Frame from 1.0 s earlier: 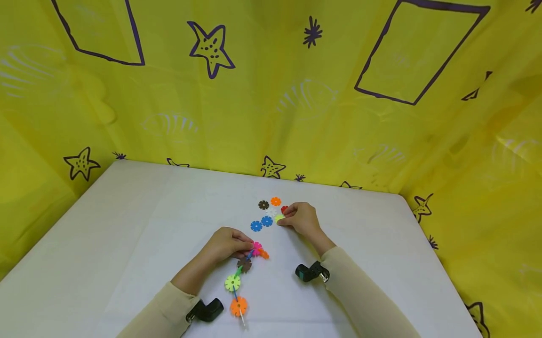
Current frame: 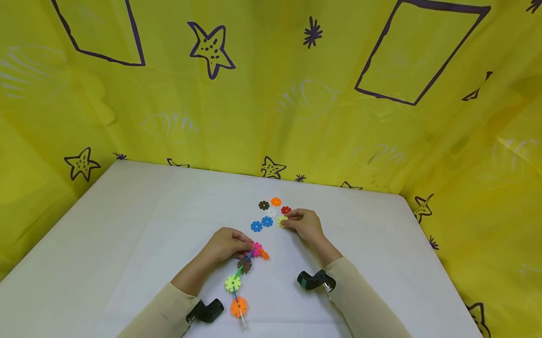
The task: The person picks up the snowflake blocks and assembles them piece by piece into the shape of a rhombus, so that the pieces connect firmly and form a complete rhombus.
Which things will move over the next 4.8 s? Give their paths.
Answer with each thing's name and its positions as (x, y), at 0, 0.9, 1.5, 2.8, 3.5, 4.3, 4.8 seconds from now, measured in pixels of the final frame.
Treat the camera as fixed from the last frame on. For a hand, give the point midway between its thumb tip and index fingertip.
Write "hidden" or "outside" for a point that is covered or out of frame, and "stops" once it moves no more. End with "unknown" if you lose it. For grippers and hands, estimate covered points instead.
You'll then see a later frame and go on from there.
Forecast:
yellow-green snowflake block: (282, 222) (283, 239) (282, 252) (274, 264) stops
right hand: (287, 221) (288, 237) (286, 250) (278, 263) stops

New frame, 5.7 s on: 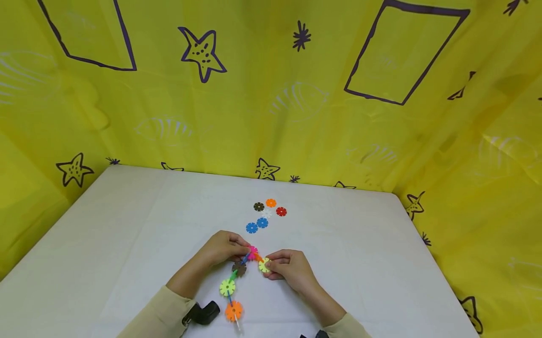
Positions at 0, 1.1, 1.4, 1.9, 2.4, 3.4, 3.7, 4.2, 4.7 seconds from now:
multicolored snowflake block chain: (239, 269) (238, 269) (234, 270) (226, 276) (223, 278) (223, 276) (224, 270) (222, 262) (221, 258)
yellow-green snowflake block: (264, 266) (266, 262) (261, 262) (254, 265) (251, 266) (251, 266) (250, 259) (248, 250) (246, 245)
blue snowflake block: (262, 223) (262, 223) (262, 223) (262, 223) (262, 224) (265, 223) (266, 224) (267, 236) (264, 244)
left hand: (254, 252) (252, 251) (247, 251) (238, 257) (236, 259) (235, 257) (234, 252) (232, 244) (231, 240)
right hand: (270, 263) (280, 253) (280, 242) (274, 224) (267, 224) (269, 223) (270, 225) (271, 235) (269, 244)

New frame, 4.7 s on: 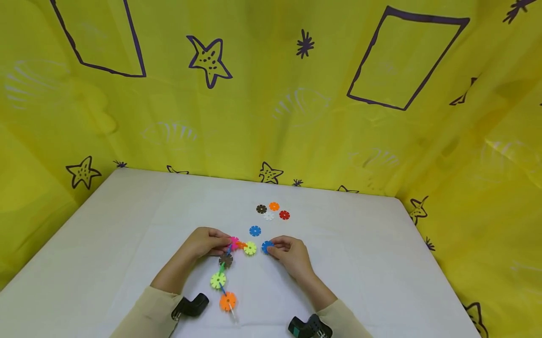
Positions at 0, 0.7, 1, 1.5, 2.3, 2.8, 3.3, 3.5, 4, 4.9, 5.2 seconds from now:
right hand: (272, 247) (268, 249) (266, 249) (264, 250) (263, 251) (263, 251) (261, 251) (262, 251) (261, 252) (261, 251) (267, 254)

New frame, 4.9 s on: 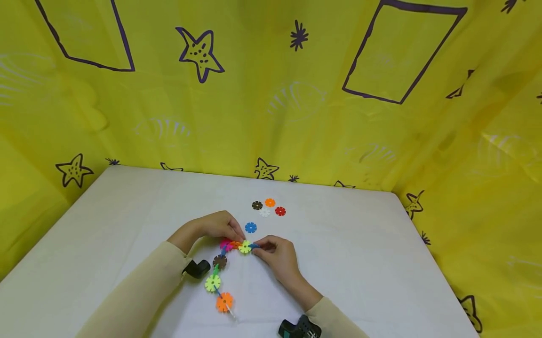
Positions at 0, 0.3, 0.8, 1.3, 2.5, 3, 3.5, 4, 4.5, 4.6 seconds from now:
multicolored snowflake block chain: (220, 262) (219, 262) (219, 262) (220, 263) (242, 287) stops
yellow-green snowflake block: (245, 247) (244, 246) (244, 246) (239, 244) (234, 261) stops
blue snowflake block: (254, 246) (254, 246) (254, 246) (249, 243) (238, 251) stops
left hand: (245, 242) (245, 242) (245, 241) (239, 241) (235, 259) stops
right hand: (257, 249) (263, 251) (233, 317) (254, 301) (286, 266) (286, 254) (262, 225) (254, 228) stops

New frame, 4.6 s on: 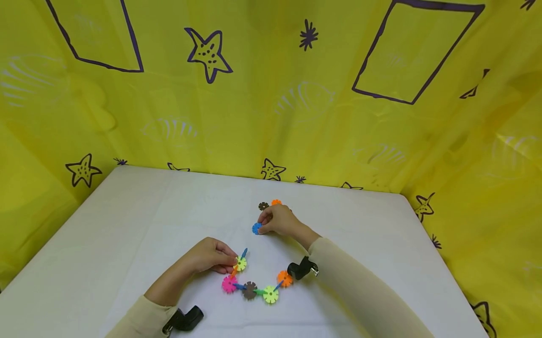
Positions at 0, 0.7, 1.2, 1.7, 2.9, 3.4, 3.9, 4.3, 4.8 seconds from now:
blue snowflake block: (257, 228) (258, 236) (255, 242) (254, 244) (252, 245) stops
right hand: (262, 229) (261, 235) (259, 240) (257, 242) stops

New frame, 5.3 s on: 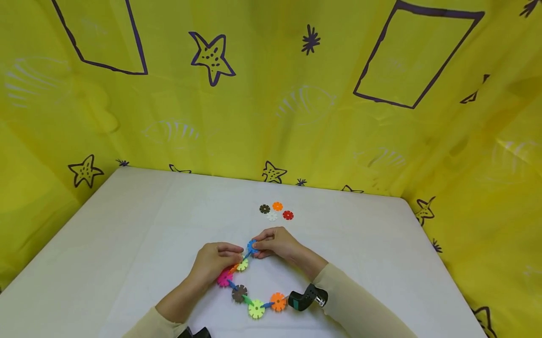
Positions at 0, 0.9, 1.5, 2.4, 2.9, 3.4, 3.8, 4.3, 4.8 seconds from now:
left hand: (246, 256) (251, 259) (252, 257) (252, 258) (249, 251) stops
right hand: (255, 247) (255, 247) (256, 247) (255, 248) (254, 248) (254, 248) (261, 244) (296, 207) (292, 213)

